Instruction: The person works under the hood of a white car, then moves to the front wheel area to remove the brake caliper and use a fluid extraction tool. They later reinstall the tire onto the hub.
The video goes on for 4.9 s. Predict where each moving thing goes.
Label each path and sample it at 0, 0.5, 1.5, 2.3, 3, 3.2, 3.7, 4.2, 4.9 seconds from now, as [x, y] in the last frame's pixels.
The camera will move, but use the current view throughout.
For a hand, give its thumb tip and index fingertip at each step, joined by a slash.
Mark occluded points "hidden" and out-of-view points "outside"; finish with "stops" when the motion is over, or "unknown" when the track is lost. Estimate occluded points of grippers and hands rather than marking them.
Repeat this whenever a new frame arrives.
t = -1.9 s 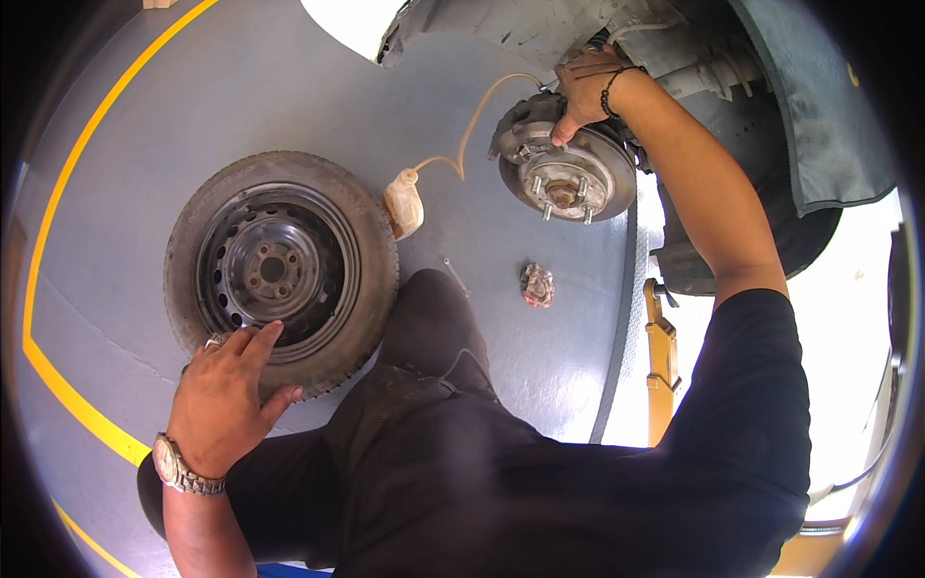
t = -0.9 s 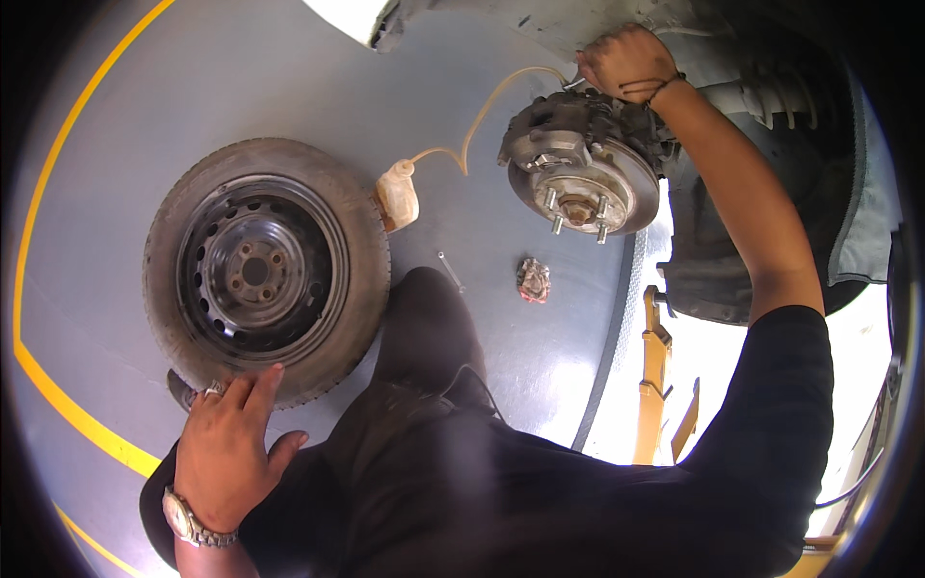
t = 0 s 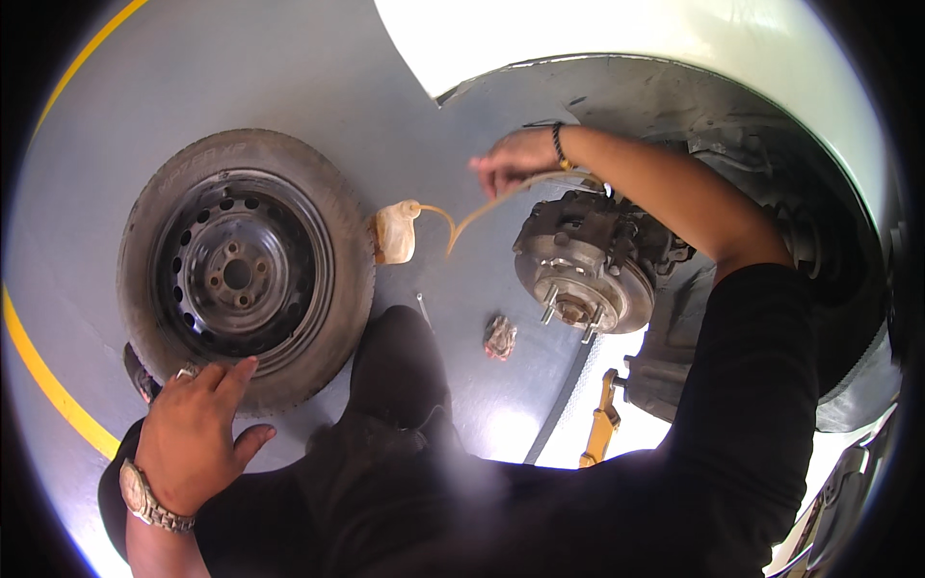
yellowish rubber bleeder hose: [478, 212] [502, 215] stops
silver combination wrench: [596, 179] [615, 185] [614, 193] [615, 191] [616, 186] [615, 184] [616, 187] [614, 187] [608, 180]
left hand: [261, 437]/[243, 364] [274, 469]/[262, 399] [289, 504]/[283, 438] [295, 533]/[291, 466] [293, 526]/[279, 463] stops
right hand: [465, 167]/[500, 199] [628, 178]/[653, 184] [624, 197]/[655, 198] [612, 196]/[648, 190] [611, 193]/[648, 188] [609, 190]/[646, 184] [607, 193]/[649, 192] [606, 192]/[644, 186] [614, 158]/[638, 171]

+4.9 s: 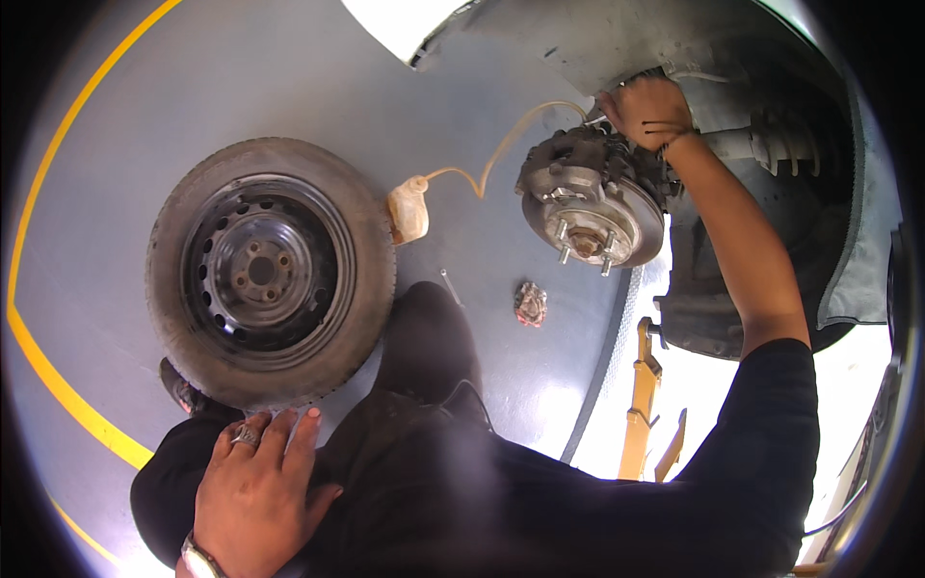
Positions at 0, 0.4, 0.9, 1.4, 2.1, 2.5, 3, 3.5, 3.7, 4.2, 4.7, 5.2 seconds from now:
yellowish rubber bleeder hose: [493, 159] [485, 165] [497, 157] [497, 157] [482, 151] [476, 144] [463, 154] [453, 233] [378, 248] [423, 249] [389, 249] [405, 251]
silver combination wrench: [596, 120] [598, 120] [600, 121] [603, 121] [573, 122] [575, 117] [580, 118] [659, 152] [399, 311] [402, 306] [407, 301] [608, 104]
left hand: [327, 494]/[311, 416] [319, 455]/[298, 373] [311, 437]/[290, 357] [302, 452]/[281, 377] [569, 126]/[559, 123] [567, 121]/[546, 115] [558, 83]/[546, 82] [432, 189]/[424, 173] [329, 200]/[321, 183] [369, 245]/[361, 220] [307, 244]/[303, 224] [326, 237]/[322, 225]
right hand: [596, 99]/[624, 108] [509, 136]/[536, 137] [529, 101]/[566, 120] [608, 113]/[629, 118] [578, 96]/[589, 106] [593, 97]/[592, 108] [602, 95]/[589, 121] [697, 133]/[682, 121] [385, 323]/[393, 315] [329, 308]/[333, 308] [390, 321]/[386, 300] [600, 119]/[593, 109]

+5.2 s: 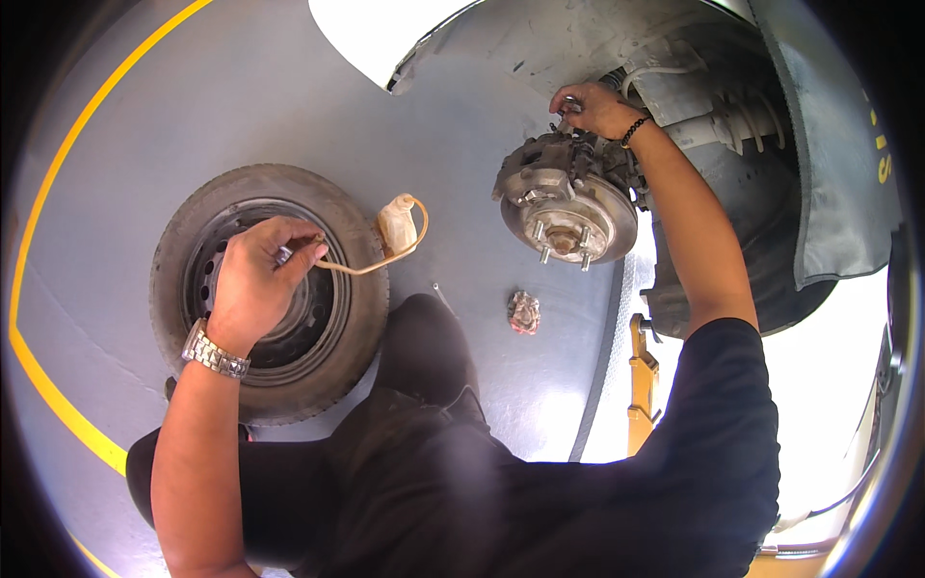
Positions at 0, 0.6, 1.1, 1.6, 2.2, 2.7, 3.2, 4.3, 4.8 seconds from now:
yellowish rubber bleeder hose: [390, 260] [432, 197] [409, 257] [412, 245] [407, 247] [398, 249] [390, 246] [367, 251] [420, 265]
silver combination wrench: [572, 105] [430, 253] [573, 95] [580, 108] [574, 110] [567, 113] [568, 114] [559, 116] [541, 109]
left hand: [316, 248]/[311, 238] [398, 261]/[394, 252] [366, 266]/[367, 253] [370, 278]/[371, 264] [373, 288]/[373, 273] [363, 293]/[368, 277] [357, 299]/[368, 279] [328, 319]/[339, 298] [398, 252]/[399, 233]
right hand: [565, 121]/[558, 111] [422, 248]/[421, 234] [594, 57]/[589, 72] [619, 73]/[598, 86] [602, 75]/[597, 87] [596, 79]/[588, 81] [598, 74]/[588, 78] [599, 66]/[597, 83] [584, 59]/[576, 68]

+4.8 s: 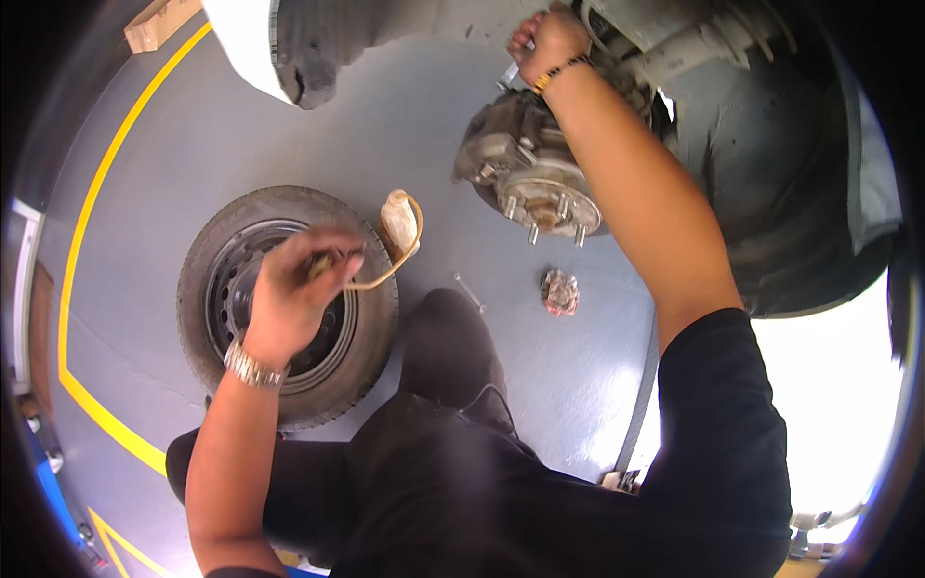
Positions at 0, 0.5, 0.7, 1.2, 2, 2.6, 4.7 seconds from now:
yellowish rubber bleeder hose: [396, 266] [452, 183] [443, 159] [454, 178] [436, 224] [432, 221] hidden
crumpled dirty red-white rag: [559, 292] [559, 292] [559, 292] [559, 292] [559, 292] [559, 292] [419, 232]
left hand: [347, 261]/[346, 242] [486, 92]/[485, 92] [492, 92]/[492, 94] [499, 89]/[495, 92] [399, 230]/[390, 230] [414, 231]/[407, 232] unknown
right hand: [544, 6]/[536, 18] [697, 117]/[665, 120] [662, 150]/[646, 151] [628, 150]/[623, 150] [583, 127]/[590, 120] [584, 125]/[599, 121] [410, 252]/[402, 236]

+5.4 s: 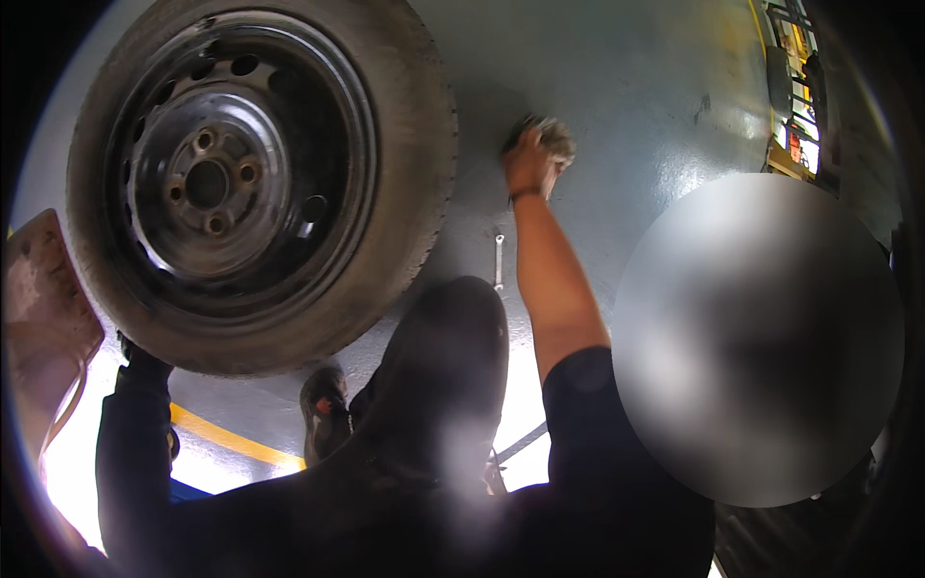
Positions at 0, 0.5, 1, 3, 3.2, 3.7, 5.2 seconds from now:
translucent plastic catch bottle: hidden [46, 369] [73, 371] hidden hidden hidden hidden
yellowish rubber bleeder hose: hidden [99, 296] [126, 306] hidden hidden hidden hidden
crumpled dirty red-white rag: [546, 143] [547, 278] [538, 269] hidden hidden hidden hidden
right hand: [508, 169]/[506, 146] [528, 268]/[535, 257] [485, 209]/[491, 200] unknown

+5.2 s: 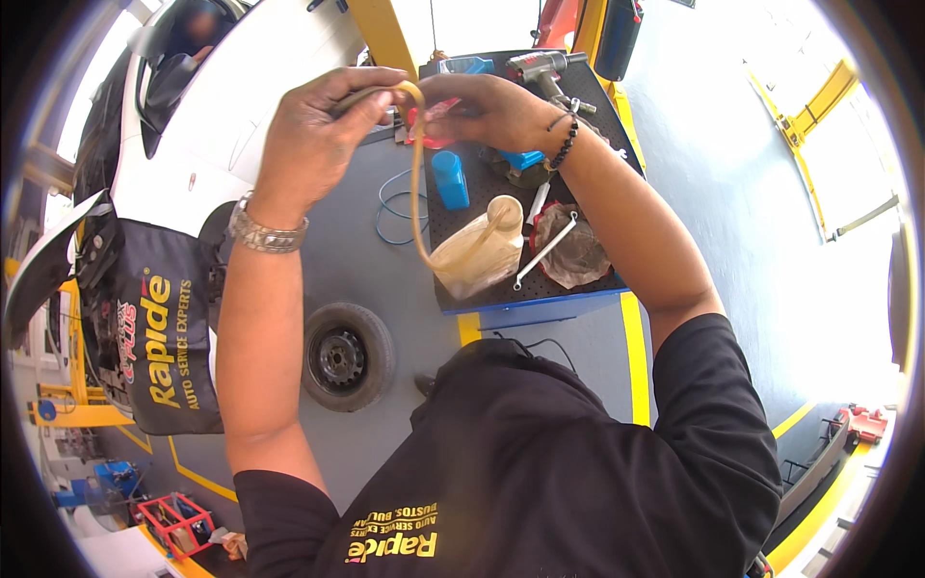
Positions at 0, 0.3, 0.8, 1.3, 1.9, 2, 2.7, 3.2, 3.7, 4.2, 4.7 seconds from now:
translucent plastic catch bottle: [478, 253] [478, 253] [474, 260] [475, 258] [467, 268] [466, 268] [476, 259] stops
yellowish rubber bleeder hose: [416, 188] [504, 206] [469, 246] [467, 225] [453, 214] [451, 215] [426, 224] [444, 240] [466, 248] [491, 198] [474, 185]
left hand: [386, 98]/[399, 86] [451, 212]/[471, 192] [462, 241]/[474, 211] [450, 244]/[456, 228] [443, 229]/[444, 208] [428, 224]/[431, 202] [304, 253]/[305, 238] [342, 223]/[336, 201] [456, 189]/[464, 182] [459, 207]/[475, 183] [456, 172]/[455, 161]
right hand: [436, 133]/[417, 110] [543, 216]/[535, 201] [496, 276]/[491, 245] [495, 271]/[486, 255] [486, 255]/[484, 242] [490, 254]/[486, 237] [508, 222]/[500, 207] [528, 242]/[505, 224] [525, 228]/[519, 212] [518, 227]/[505, 201] [513, 212]/[504, 189]

